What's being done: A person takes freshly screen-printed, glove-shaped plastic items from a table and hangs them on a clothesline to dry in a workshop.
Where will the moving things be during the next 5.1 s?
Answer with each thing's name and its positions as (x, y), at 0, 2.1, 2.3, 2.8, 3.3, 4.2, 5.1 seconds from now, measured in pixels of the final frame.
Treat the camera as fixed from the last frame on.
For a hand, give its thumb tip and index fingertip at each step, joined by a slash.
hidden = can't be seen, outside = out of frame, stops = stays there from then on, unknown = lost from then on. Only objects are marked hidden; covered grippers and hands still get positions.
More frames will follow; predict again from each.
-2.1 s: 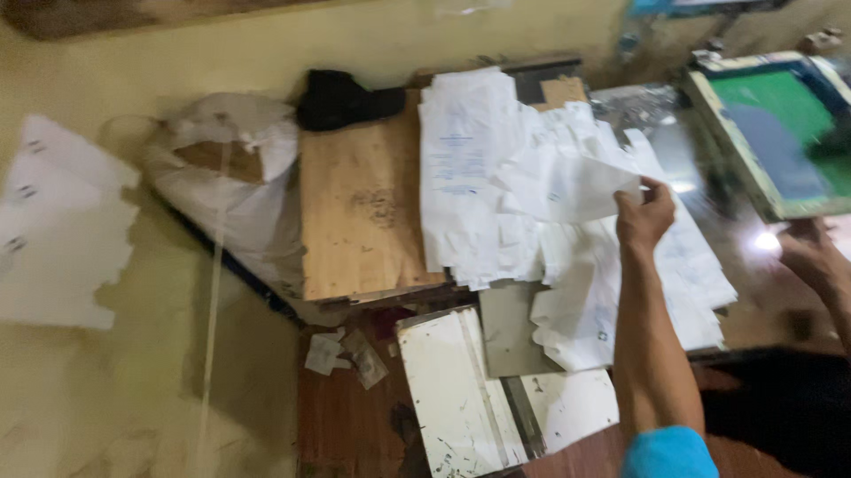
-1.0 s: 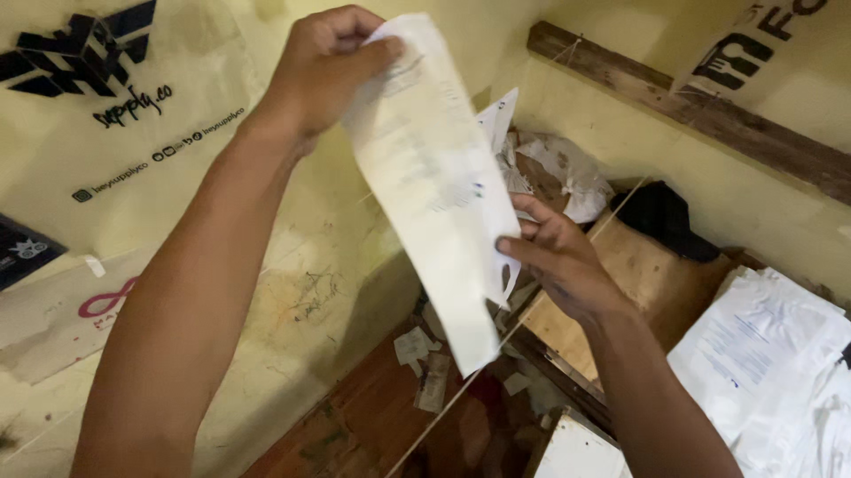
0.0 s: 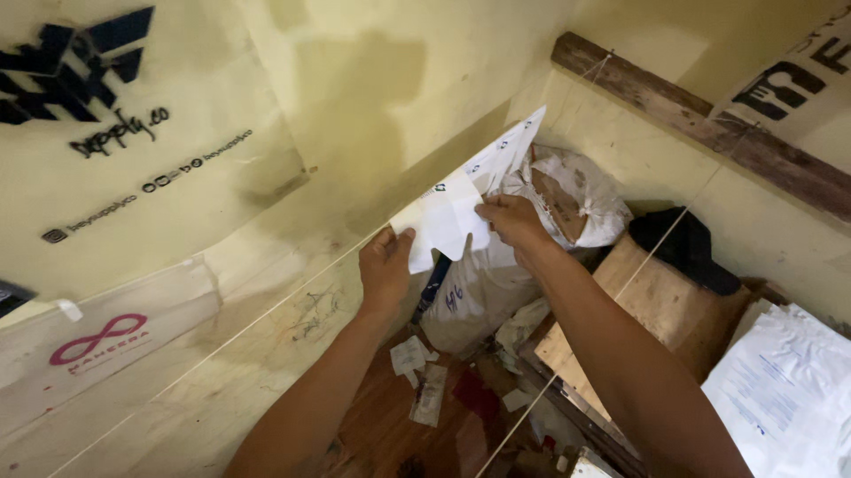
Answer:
white printed plastic bag: hidden outside outside outside outside (411, 205) (413, 249)
left hand: (411, 237)/(418, 246) (428, 414)/(449, 380) outside/(532, 447) outside outside/(759, 467) (374, 188)/(378, 189) (399, 290)/(398, 288)
right hand: (472, 211)/(476, 212) outside outside outside outside/(721, 475) (446, 131)/(440, 132) (437, 240)/(449, 244)

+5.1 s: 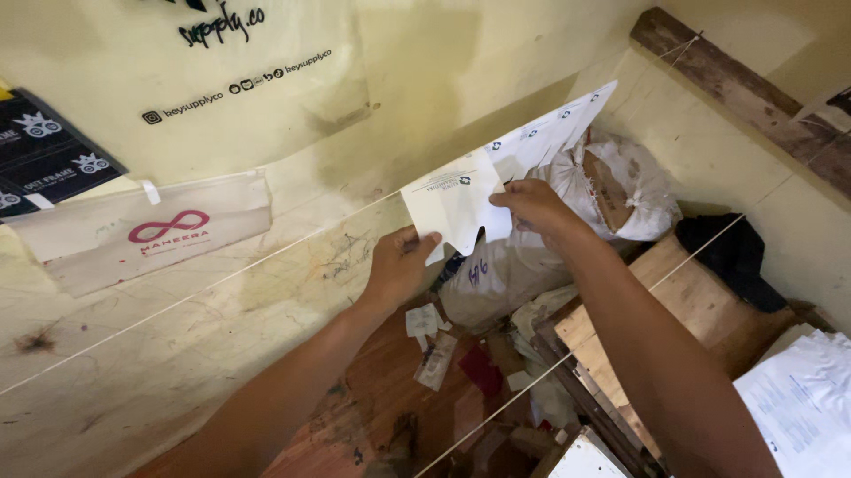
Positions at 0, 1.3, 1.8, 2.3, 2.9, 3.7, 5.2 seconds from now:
white printed plastic bag: outside outside outside outside (471, 365) (412, 146) (401, 226)
right hand: (484, 201)/(494, 208) outside outside outside (546, 453)/(550, 415) (438, 122)/(449, 93) (602, 475)/(611, 464)

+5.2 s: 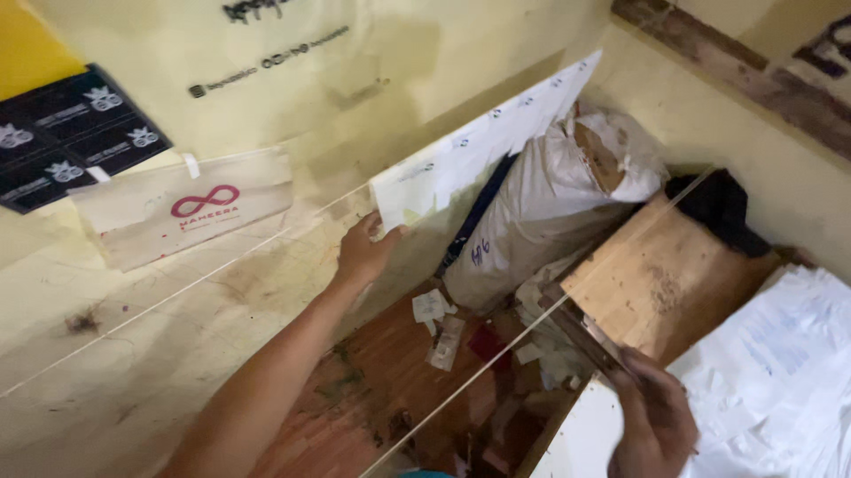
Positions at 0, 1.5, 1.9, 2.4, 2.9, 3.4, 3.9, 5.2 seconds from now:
white printed plastic bag: hidden outside outside (663, 466) (377, 194) (379, 223) (386, 210) (383, 199)
left hand: (405, 234)/(384, 219) outside outside outside/(706, 429) (355, 246)/(367, 230) (345, 235)/(350, 232) (362, 233)/(366, 236) outside/(540, 431)
right hand: (619, 381)/(627, 369) outside outside outside/(672, 471) (428, 196)/(430, 168) (413, 206)/(424, 190) (432, 193)/(445, 177) outside

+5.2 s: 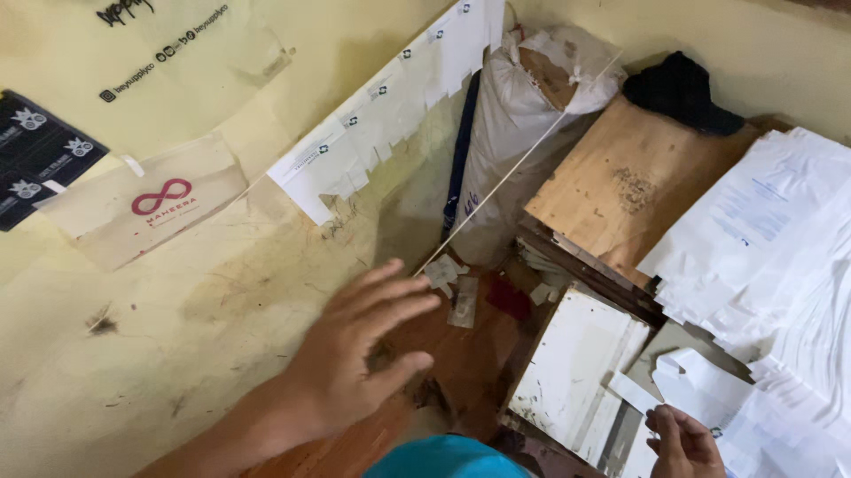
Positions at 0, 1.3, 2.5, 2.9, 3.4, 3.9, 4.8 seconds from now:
white printed plastic bag: (745, 425) (745, 429) (227, 199) (262, 182) (309, 203) (294, 195) (294, 196)
left hand: (428, 360)/(435, 305) (585, 468)/(587, 432) (40, 208)/(189, 181) (250, 228)/(250, 209) (282, 233)/(292, 233) (279, 220)/(289, 222) (240, 290)/(242, 275)
right hand: (667, 413)/(668, 416) outside (331, 244)/(331, 204) (274, 199)/(288, 181) (327, 192)/(344, 175) (329, 171)/(344, 147) (547, 324)/(550, 317)

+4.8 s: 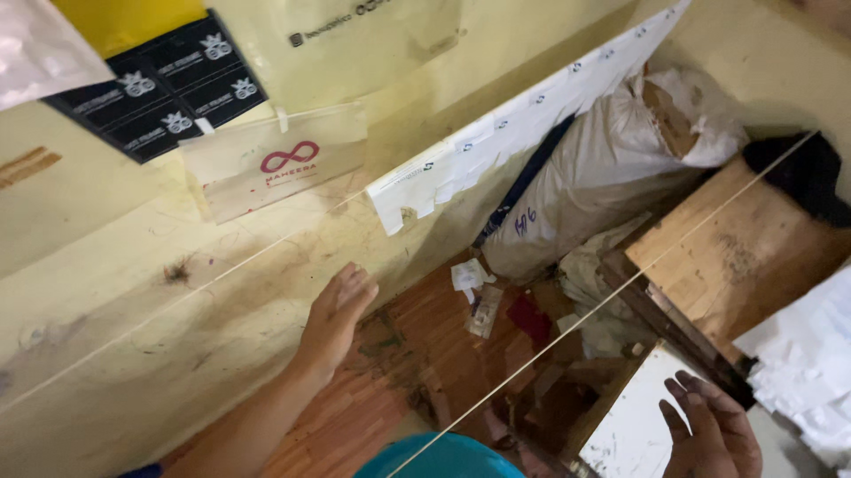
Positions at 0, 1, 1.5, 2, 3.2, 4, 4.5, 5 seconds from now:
white printed plastic bag: hidden outside outside outside (362, 231) (383, 235) (384, 221) (376, 216)
left hand: (372, 293)/(357, 269) outside outside outside (279, 200)/(328, 195) (343, 246)/(337, 238) (351, 246)/(341, 234) (349, 239)/(339, 228)
right hand: (694, 402)/(699, 395) outside outside outside (395, 221)/(395, 169) (413, 222)/(425, 198) (426, 202)/(436, 185) (476, 209)/(484, 191)

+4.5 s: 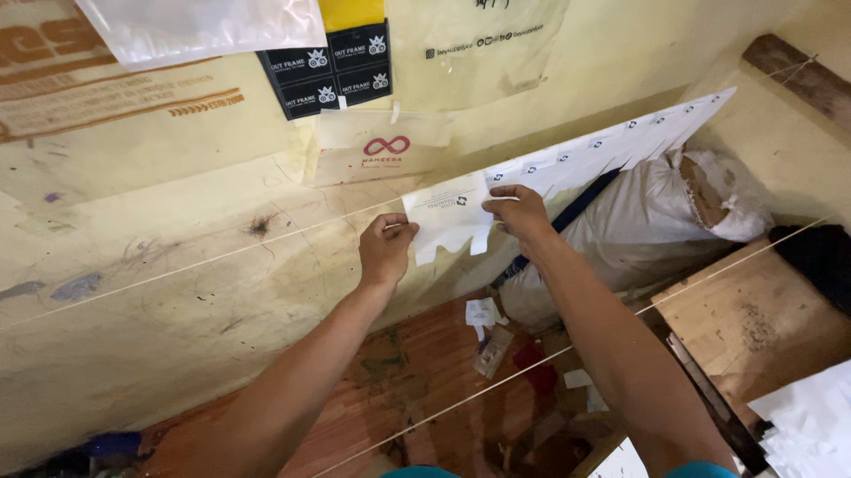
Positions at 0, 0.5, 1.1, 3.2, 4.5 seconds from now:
white printed plastic bag: hidden hidden hidden outside (709, 473)
left hand: (417, 230)/(410, 219) (414, 226)/(406, 216) (416, 269)/(389, 244) outside outside
right hand: (486, 211)/(495, 200) (540, 214)/(548, 202) (611, 439)/(615, 436) outside outside

